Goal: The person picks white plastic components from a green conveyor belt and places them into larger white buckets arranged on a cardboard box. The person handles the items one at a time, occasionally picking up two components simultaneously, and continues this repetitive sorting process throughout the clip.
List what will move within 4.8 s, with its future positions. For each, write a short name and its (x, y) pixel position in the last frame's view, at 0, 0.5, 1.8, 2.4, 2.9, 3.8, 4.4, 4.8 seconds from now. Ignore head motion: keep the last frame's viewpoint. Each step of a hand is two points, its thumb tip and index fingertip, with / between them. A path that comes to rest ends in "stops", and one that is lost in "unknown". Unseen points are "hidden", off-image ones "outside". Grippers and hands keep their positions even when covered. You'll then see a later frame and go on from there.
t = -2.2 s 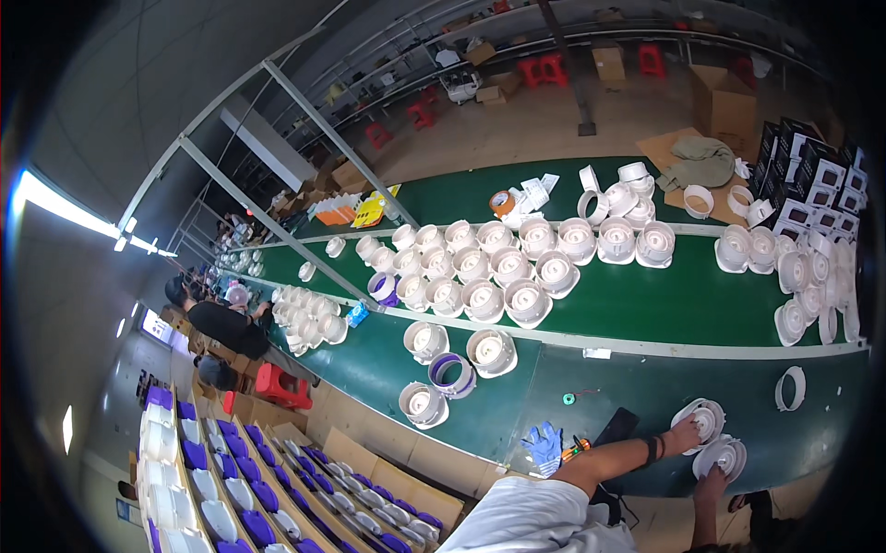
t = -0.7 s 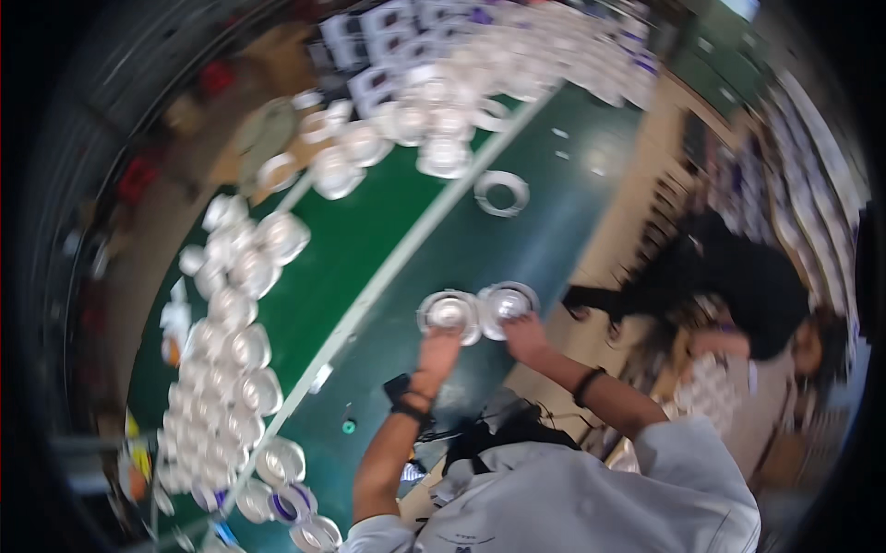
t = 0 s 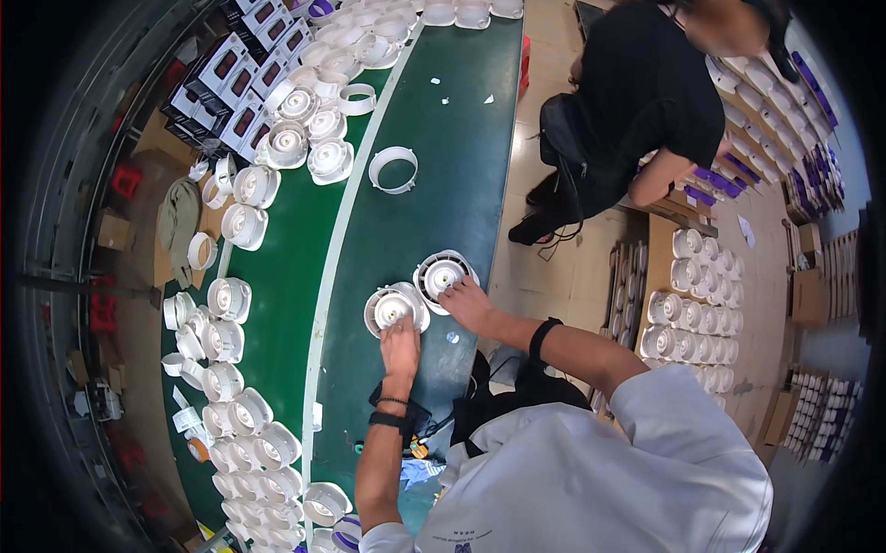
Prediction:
white round plastic housing: (395, 311) (388, 311) (654, 231) (656, 239) (666, 247) hidden hidden hidden
white round plastic housing: (444, 279) (436, 274) (647, 274) (649, 271) (658, 278) hidden hidden hidden
left hand: (417, 332)/(410, 324) (398, 331)/(395, 327) (634, 230)/(639, 234) (634, 231)/(642, 234) (647, 249)/(645, 245) (568, 495)/(567, 487) (438, 482)/(427, 495) (427, 500)/(417, 525)
right hand: (452, 305)/(450, 302) (429, 302)/(421, 294) (640, 264)/(643, 264) (640, 257)/(645, 260) (634, 315)/(632, 323) (466, 430)/(464, 428) (419, 385)/(400, 378) (423, 333)/(418, 311)

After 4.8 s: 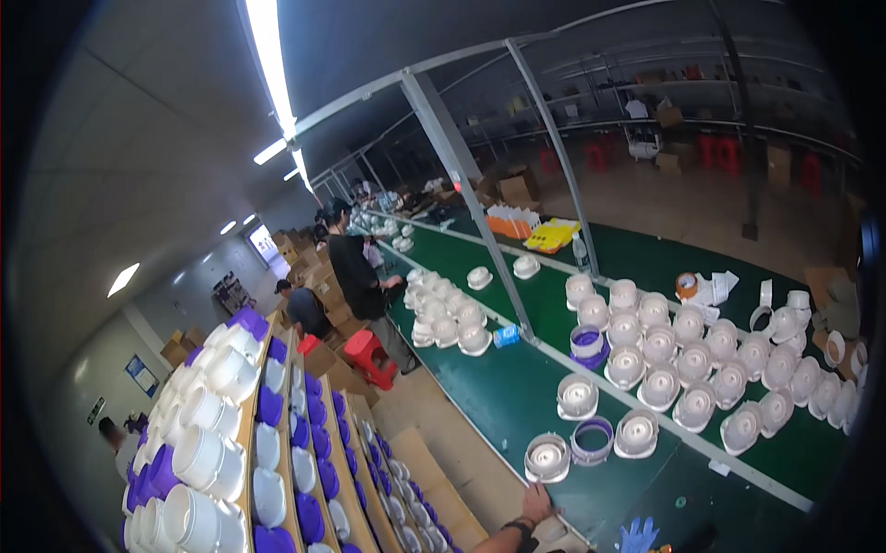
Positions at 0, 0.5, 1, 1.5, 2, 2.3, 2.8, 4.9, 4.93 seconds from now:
left hand: (563, 510)/(539, 482) (566, 513)/(538, 483) (567, 511)/(540, 480) (565, 511)/(539, 479) (567, 510)/(543, 475) (566, 510)/(544, 477) (561, 503)/(542, 470) (547, 472)/(550, 465) (547, 473)/(551, 465)
right hand: outside outside outside outside outside outside outside (586, 467)/(584, 458) (585, 469)/(583, 458)

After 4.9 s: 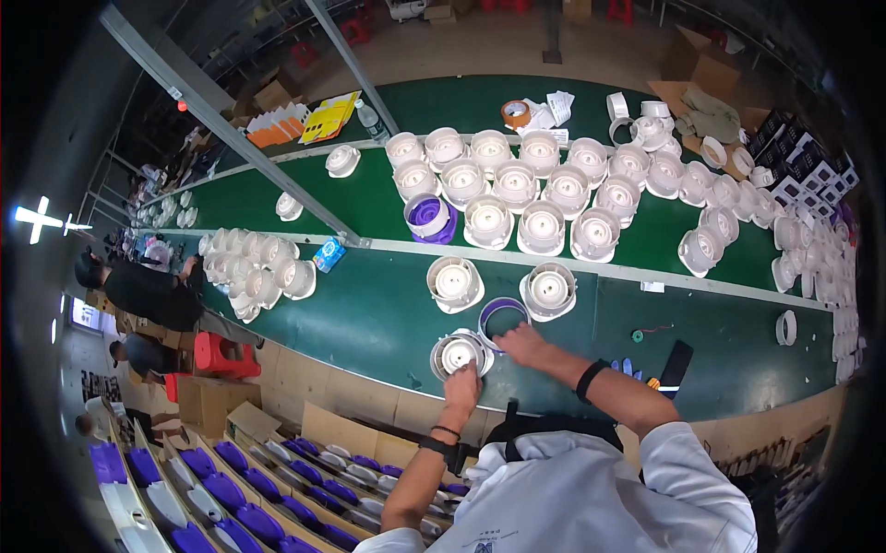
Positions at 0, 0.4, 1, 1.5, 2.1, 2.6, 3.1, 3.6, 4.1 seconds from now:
purple and white plastic ring: (504, 322) (506, 317) (379, 316) (354, 326) stops
white round plastic housing: (548, 289) (548, 289) (548, 289) (548, 289) (548, 289) (548, 289) (546, 288) (547, 293) (549, 323)
right hand: (512, 353)/(501, 344) (510, 346)/(508, 346) (399, 338)/(395, 338) (382, 347)/(374, 330) (586, 351)/(589, 341) (580, 354)/(582, 343) (557, 317)/(552, 306) (555, 318)/(548, 312) (551, 345)/(547, 345)

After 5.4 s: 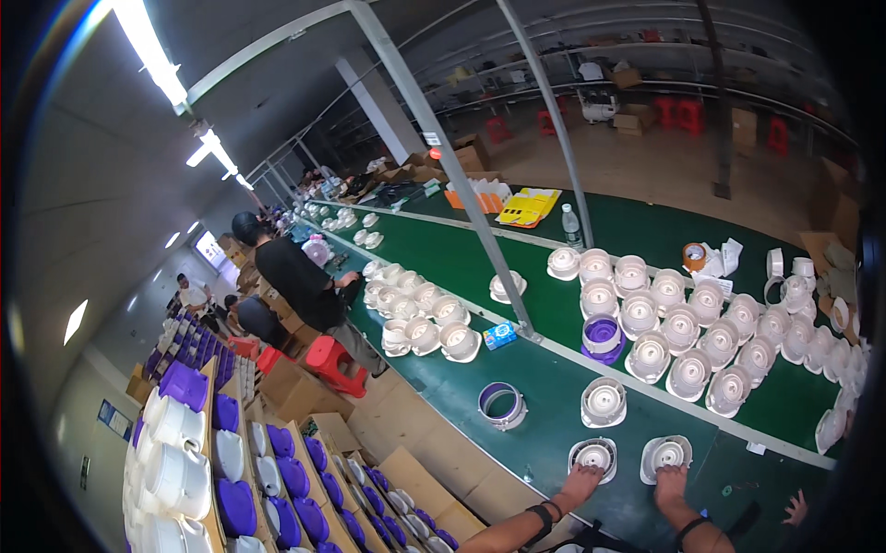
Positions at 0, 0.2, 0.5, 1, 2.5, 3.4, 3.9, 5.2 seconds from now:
left hand: (594, 479)/(598, 474) (596, 478)/(602, 473) (595, 479)/(600, 472) (592, 485)/(597, 478) outside unknown
right hand: (660, 480)/(658, 477) (663, 479)/(661, 477) (664, 478)/(662, 476) (663, 481)/(660, 481) outside unknown

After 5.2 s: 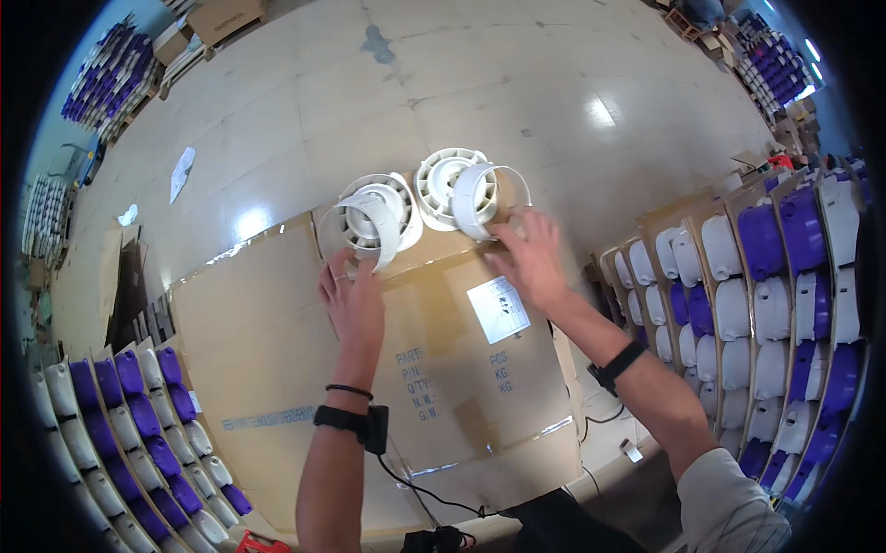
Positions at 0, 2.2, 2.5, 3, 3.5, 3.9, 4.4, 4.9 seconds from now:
white round plastic housing: (377, 216) (392, 201) (392, 201) (392, 201) (392, 201) (392, 201) hidden hidden
white round plastic housing: (458, 189) (479, 175) (479, 175) (479, 175) (479, 175) (479, 175) hidden hidden
left hand: (374, 285)/(364, 258) (303, 498)/(293, 519) (344, 519)/(359, 518) (340, 513)/(354, 502) outside/(452, 549) outside outside outside
right hand: (500, 252)/(503, 224) (538, 309)/(549, 307) (544, 303)/(551, 300) (543, 298)/(550, 295) (573, 352)/(579, 337) (523, 547)/(515, 544) outside outside

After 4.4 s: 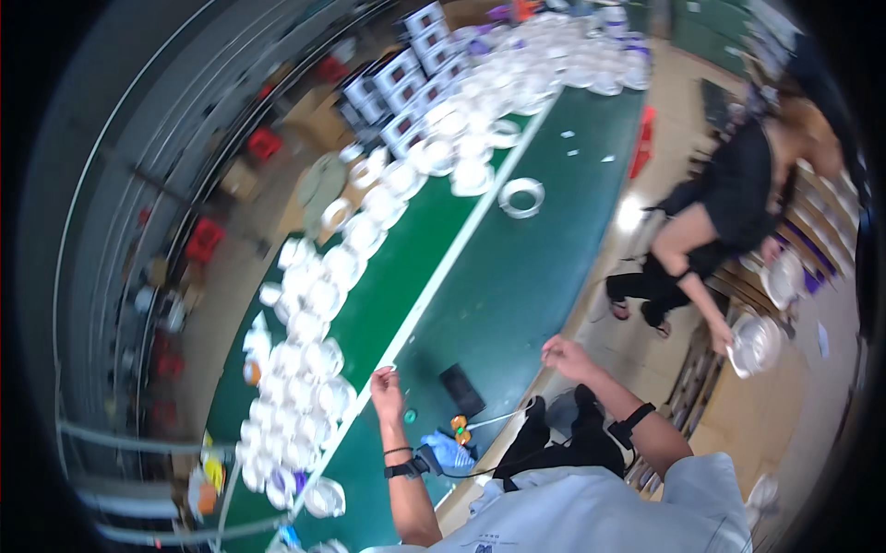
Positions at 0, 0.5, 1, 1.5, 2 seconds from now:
white round plastic housing: (336, 398) (325, 390) (325, 392) (346, 388) (367, 367)
white round plastic housing: (323, 358) (323, 358) (329, 357) (342, 338) (514, 325)
left hand: (395, 373)/(393, 370) (345, 408)/(331, 398) (351, 413)/(350, 406) (361, 406)/(356, 395) (372, 387)/(363, 376)
right hand: (546, 360)/(542, 354) (408, 356)/(401, 345) (335, 373)/(336, 374) (331, 345)/(332, 342) (506, 349)/(504, 347)

